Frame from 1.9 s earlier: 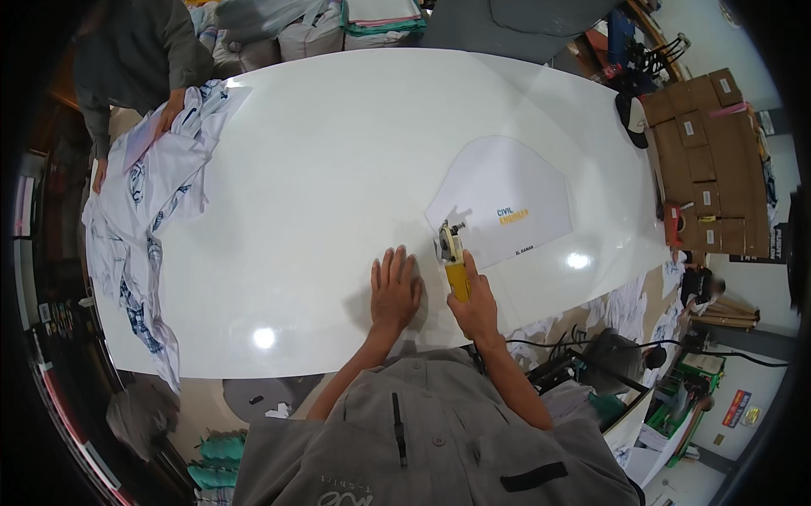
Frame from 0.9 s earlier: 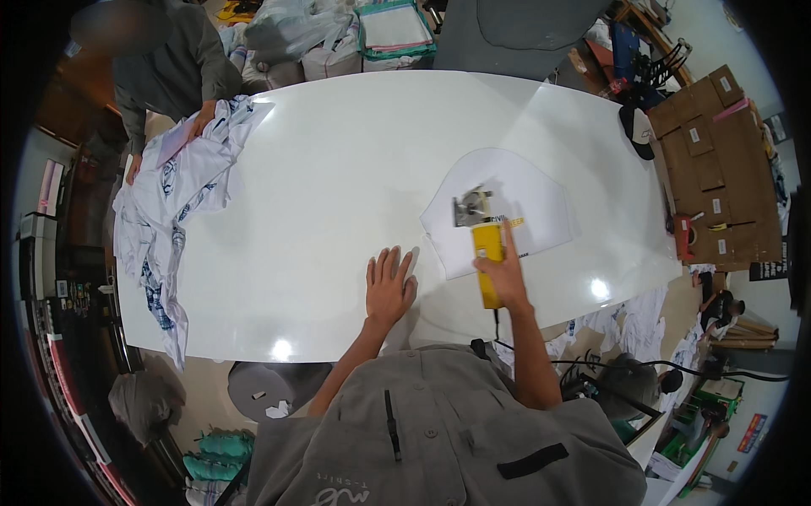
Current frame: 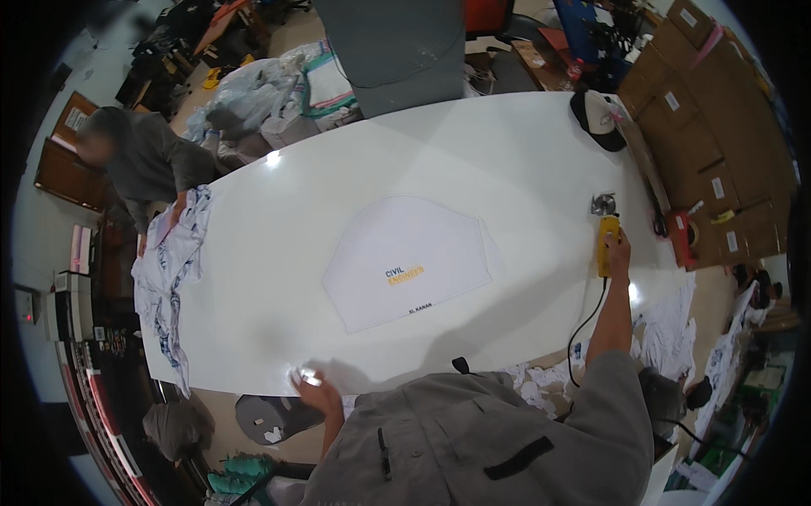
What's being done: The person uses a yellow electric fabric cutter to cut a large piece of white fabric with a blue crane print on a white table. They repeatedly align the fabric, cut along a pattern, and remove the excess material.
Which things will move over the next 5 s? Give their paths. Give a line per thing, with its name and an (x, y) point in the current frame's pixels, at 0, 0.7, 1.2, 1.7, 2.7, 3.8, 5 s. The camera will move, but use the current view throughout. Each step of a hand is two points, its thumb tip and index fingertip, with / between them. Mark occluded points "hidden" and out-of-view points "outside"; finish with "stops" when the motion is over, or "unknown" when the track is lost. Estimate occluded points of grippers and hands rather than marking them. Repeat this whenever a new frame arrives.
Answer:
small white sleeve piece with lettering: (405, 262) (408, 269) (454, 360) (570, 394) hidden hidden hidden
large white fabric with blue crane print: (174, 259) (174, 259) (174, 259) (174, 259) (174, 259) (159, 283) (281, 238)
left hand: (318, 370)/(299, 368) (384, 324)/(370, 305) (454, 411)/(459, 406) (423, 363)/(428, 328) (280, 320)/(266, 309) (227, 291)/(227, 288) (200, 320)/(187, 317)
right hand: (606, 235)/(612, 228) (520, 331)/(536, 315) (475, 384)/(472, 375) (584, 386)/(590, 382) (459, 371)/(461, 370) (370, 338)/(385, 339) (458, 146)/(443, 147)

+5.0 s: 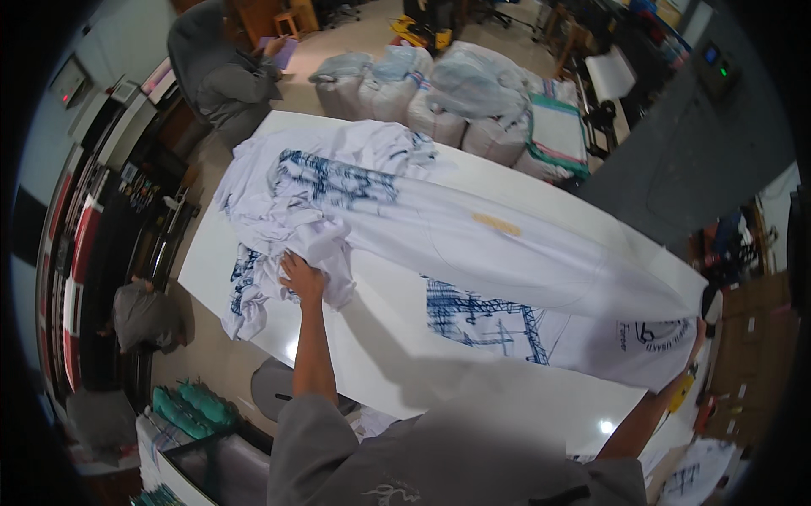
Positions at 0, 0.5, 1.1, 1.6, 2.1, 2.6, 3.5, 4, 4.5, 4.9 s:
large white fabric with blue crane print: (494, 259) (529, 313) (585, 371) (583, 362) (576, 366) (556, 333) (528, 209) (481, 309) (475, 299) (454, 285)
left hand: (308, 267)/(291, 251) (477, 362)/(468, 355) (494, 361)/(511, 359) (429, 316)/(440, 308) (434, 345)/(457, 329) (263, 204)/(282, 192) (86, 209)/(98, 179) (249, 345)/(256, 334) (274, 334)/(281, 337) (292, 336)/(272, 343)
right hand: (695, 313)/(681, 301) (552, 374)/(539, 387) (588, 396)/(574, 385) (637, 386)/(636, 381) (586, 348)/(566, 329) (676, 329)/(671, 317) (721, 261)/(709, 247) (634, 324)/(626, 316) (602, 357)/(606, 355) (620, 385)/(625, 385)

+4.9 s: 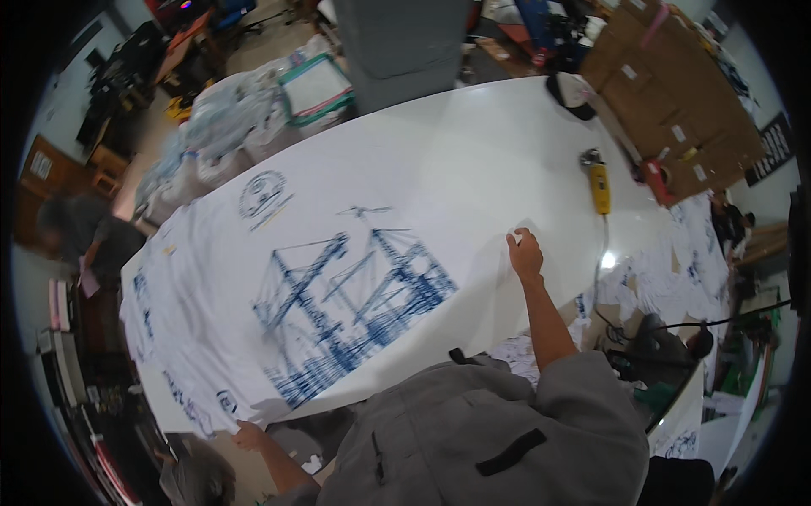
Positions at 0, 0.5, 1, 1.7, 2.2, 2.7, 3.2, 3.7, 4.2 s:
yellow electric fabric cutter: (598, 183) (585, 186) (570, 214) (487, 319) (480, 310) (462, 285) (432, 241) (429, 237) (427, 234)
large white fabric with blue crane print: (304, 285) (300, 283) (304, 278) (304, 291) (299, 294) (294, 292) (289, 287) stops
left hand: (239, 418)/(236, 434) (329, 356)/(303, 352) (386, 325)/(365, 309) (419, 308)/(402, 286) (423, 310)/(404, 287) (425, 311)/(406, 289) stops
right hand: (509, 237)/(517, 233) (584, 187)/(596, 190) (568, 213)/(563, 215) (499, 345)/(498, 304) (494, 336)/(488, 296) (477, 310)/(468, 267) (451, 267)/(439, 224) (447, 263)/(435, 219) (445, 261)/(433, 217)

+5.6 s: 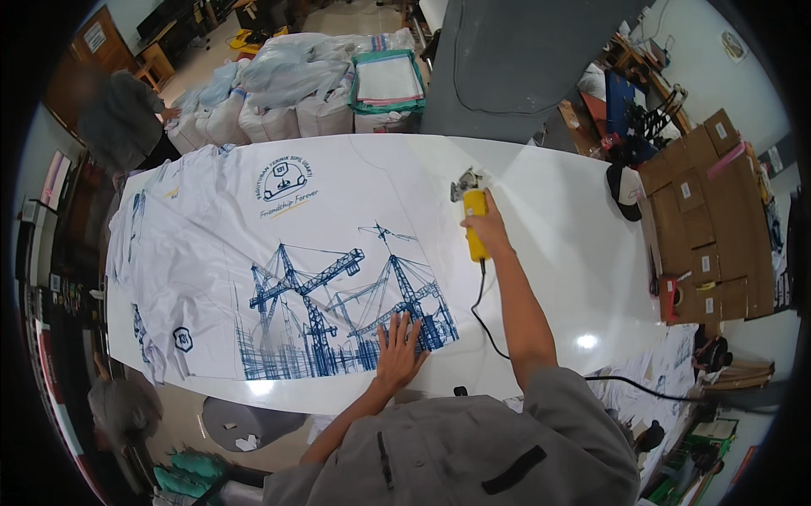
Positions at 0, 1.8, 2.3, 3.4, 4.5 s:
yellow electric fabric cutter: (474, 216) (493, 363) (483, 359) (469, 337) (435, 251)
large white fabric with blue crane print: (294, 266) (281, 290) (294, 294) (296, 288) (281, 272)
left hand: (428, 351)/(416, 321) (330, 365)/(298, 357) (437, 340)/(432, 334) stops
right hand: (464, 223)/(485, 191) (498, 391)/(506, 350) (487, 384)/(489, 349) (476, 364)/(477, 324) (444, 281)/(440, 234)

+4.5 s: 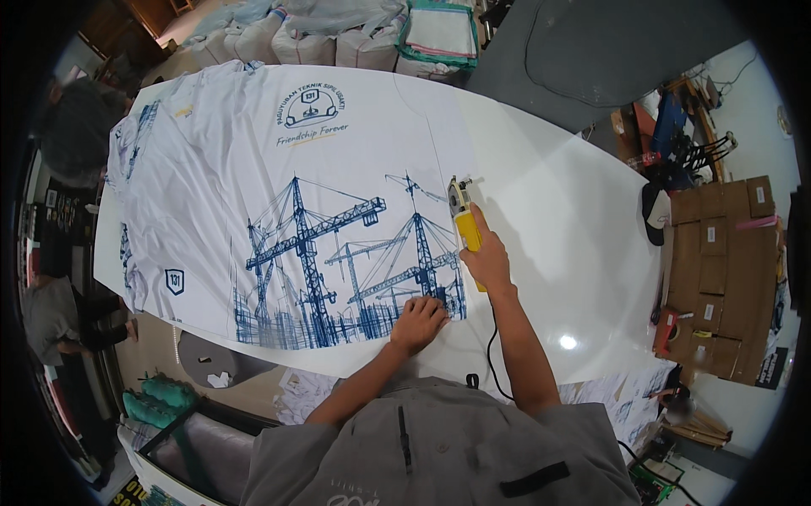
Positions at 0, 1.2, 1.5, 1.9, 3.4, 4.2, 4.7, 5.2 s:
yellow electric fabric cutter: (465, 220) (428, 75) (440, 55) (528, 128) (613, 321) stops
large white fabric with blue crane print: (294, 209) (291, 201) (290, 199) (290, 197) (268, 215) (268, 215) (266, 224) (314, 146)
left hand: (446, 320)/(442, 312) (445, 333)/(446, 326) (445, 333)/(446, 325) (440, 325)/(438, 316) (495, 344)/(501, 330) (368, 323)/(383, 328) (226, 290)/(230, 272) (83, 159)/(95, 152)
right hand: (467, 254)/(475, 204) (429, 94)/(437, 56) (435, 72)/(454, 37) (510, 150)/(547, 113) (602, 322)/(617, 315) (461, 300)/(472, 298) (595, 358)/(586, 325) (581, 106)/(570, 100)

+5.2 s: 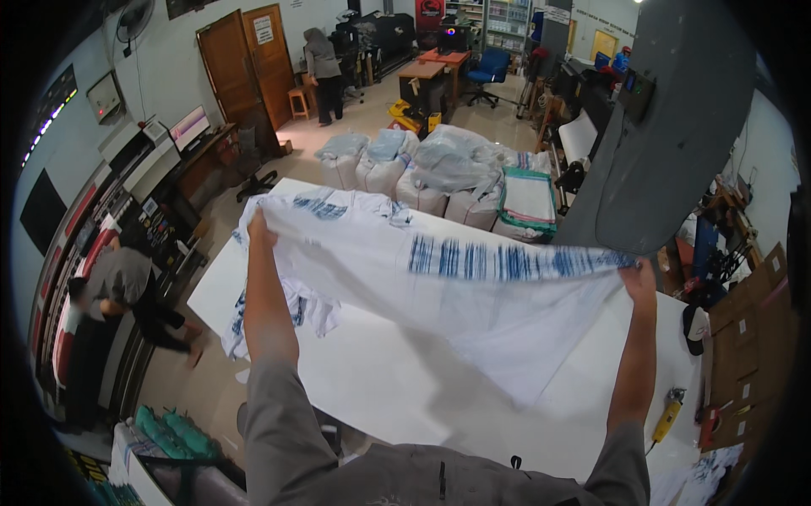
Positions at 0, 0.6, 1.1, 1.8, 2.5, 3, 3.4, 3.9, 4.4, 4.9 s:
yellow electric fabric cutter: (667, 417) (667, 417) (667, 417) (667, 417) (667, 417) (668, 421) (651, 401) (604, 373) (602, 359) (599, 357)
large white fabric with blue crane print: (444, 285) (443, 281) (433, 330) (425, 342) (434, 336) (428, 340) (434, 343) (437, 345) stops
left hand: (258, 203)/(267, 206) (146, 218)/(150, 204) (236, 328)/(243, 329) (293, 350)/(268, 339) (368, 379)/(343, 365) (499, 417)/(484, 397) (560, 422)/(555, 408) (562, 413)/(559, 409) (567, 415)/(565, 412) (571, 416)/(566, 411)
right hand: (636, 256)/(629, 253) (715, 351)/(712, 343) (591, 427)/(594, 421) (561, 443)/(576, 434) (534, 439)/(549, 426) (663, 419)/(663, 424) (644, 407)/(650, 400) (612, 394)/(609, 362) (612, 377)/(605, 345) (607, 375)/(602, 342)

